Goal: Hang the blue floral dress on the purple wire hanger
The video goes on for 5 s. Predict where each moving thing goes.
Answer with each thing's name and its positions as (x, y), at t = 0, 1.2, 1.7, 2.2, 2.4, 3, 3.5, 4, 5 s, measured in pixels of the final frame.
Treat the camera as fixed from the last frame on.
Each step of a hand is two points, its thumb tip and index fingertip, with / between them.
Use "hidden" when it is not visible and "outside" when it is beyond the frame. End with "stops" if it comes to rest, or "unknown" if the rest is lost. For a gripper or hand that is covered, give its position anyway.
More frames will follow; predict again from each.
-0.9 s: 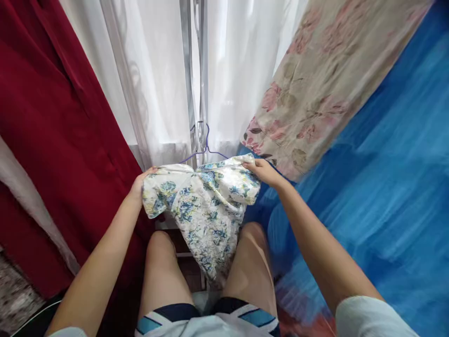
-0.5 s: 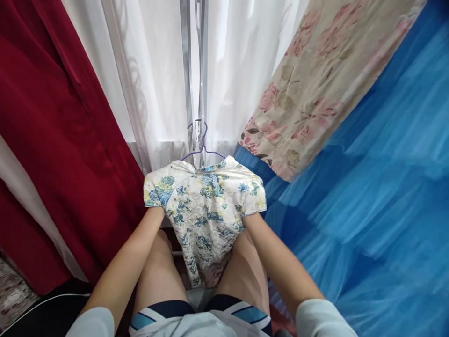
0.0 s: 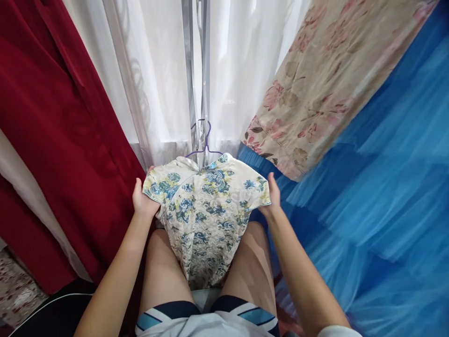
blue floral dress: (206, 211) hidden hidden (193, 230) (191, 227) (195, 223) (195, 222) (194, 214) (193, 211)
purple wire hanger: (206, 155) hidden hidden (195, 161) stops
right hand: (260, 171)/(245, 176) (311, 232)/(279, 204) (291, 224)/(273, 212) (218, 236)/(217, 231) (204, 247)/(204, 237) (218, 235)/(219, 244) (210, 241)/(210, 247) (202, 232)/(204, 238) (201, 169)/(205, 175)

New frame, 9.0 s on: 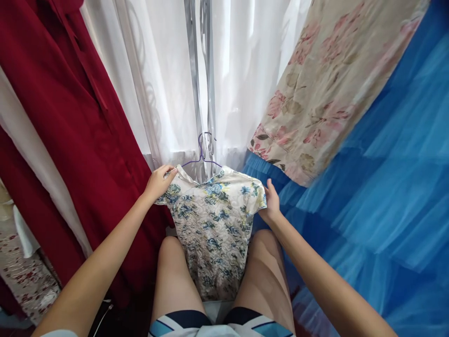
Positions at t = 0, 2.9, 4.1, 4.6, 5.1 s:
right hand: (249, 183)/(239, 190) (224, 247)/(233, 266) (218, 226)/(213, 242) (207, 174)/(201, 183) (210, 180)/(208, 196)

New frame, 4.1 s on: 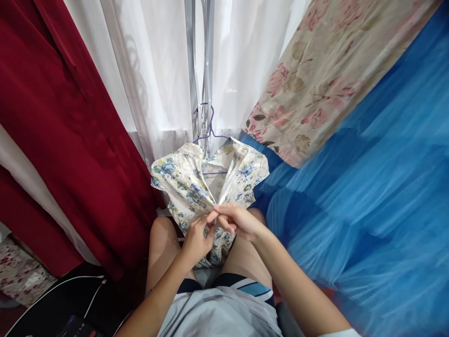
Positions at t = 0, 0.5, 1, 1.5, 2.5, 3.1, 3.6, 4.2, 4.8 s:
blue floral dress: (207, 195) (211, 197) (215, 195) (214, 186) (229, 247) (244, 247) (257, 250) (200, 219) (199, 198)
left hand: (213, 227)/(214, 229) (201, 207)/(202, 202) (211, 146)/(210, 152) (152, 155)/(155, 161) (239, 209)/(240, 215) (230, 252)/(233, 220) (216, 243)/(209, 235) (156, 190)/(158, 190) (182, 149)/(183, 153)
right hand: (214, 205)/(209, 220) (203, 151)/(196, 160) (206, 158)/(204, 174) (214, 190)/(213, 206) (237, 250)/(218, 242) (262, 257)/(236, 243) (287, 241)/(271, 232) (238, 187)/(229, 171) (232, 181)/(221, 175)

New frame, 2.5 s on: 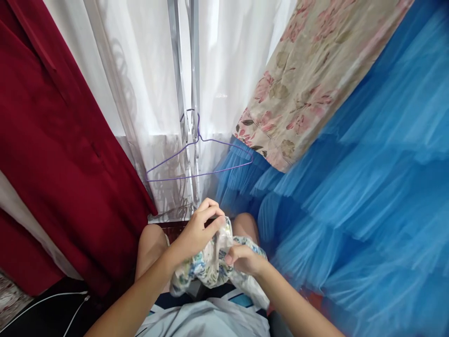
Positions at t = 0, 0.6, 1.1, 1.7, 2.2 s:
blue floral dress: (214, 257) (229, 257) (242, 259) (188, 226) (186, 205)
left hand: (224, 216)/(226, 223) (215, 262)/(220, 227) (201, 253)/(196, 244) (142, 197)/(145, 197) (169, 155)/(170, 158)
right hand: (222, 259)/(204, 252) (244, 268)/(219, 253) (270, 251)/(255, 241) (226, 192)/(217, 176) (221, 186)/(210, 180)

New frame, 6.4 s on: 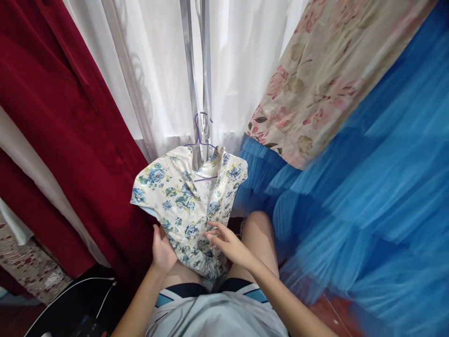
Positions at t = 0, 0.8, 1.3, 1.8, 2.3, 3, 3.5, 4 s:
blue floral dress: (193, 208) (200, 208) (199, 203) (199, 201) (202, 200) (195, 194) (216, 202) (214, 247)
left hand: (163, 221)/(183, 215) (177, 226)/(171, 216) (211, 241)/(211, 239) (211, 243)/(211, 246) (194, 193)/(197, 184) (161, 140)/(165, 144) (177, 191)/(179, 192) (228, 213)/(227, 208)
right hand: (208, 235)/(207, 225) (222, 224)/(227, 233) (212, 242)/(217, 249) (207, 166)/(209, 170) (206, 155)/(209, 158) (206, 188)/(206, 193) (227, 208)/(230, 212) unknown

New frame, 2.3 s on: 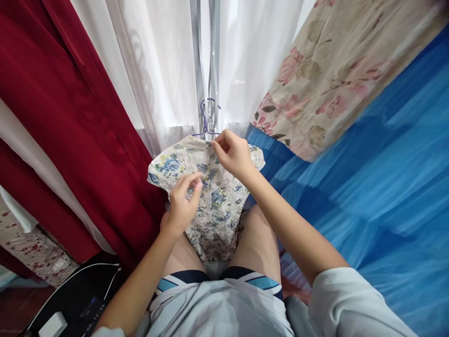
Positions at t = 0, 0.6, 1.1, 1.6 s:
blue floral dress: (209, 192) (201, 186) (221, 194) (221, 238)
left hand: (201, 185)/(204, 175) (166, 129)/(170, 133) (181, 182)/(183, 184) (235, 205)/(234, 200)
right hand: (214, 145)/(217, 148) (212, 180)/(212, 185) (233, 200)/(236, 204) unknown

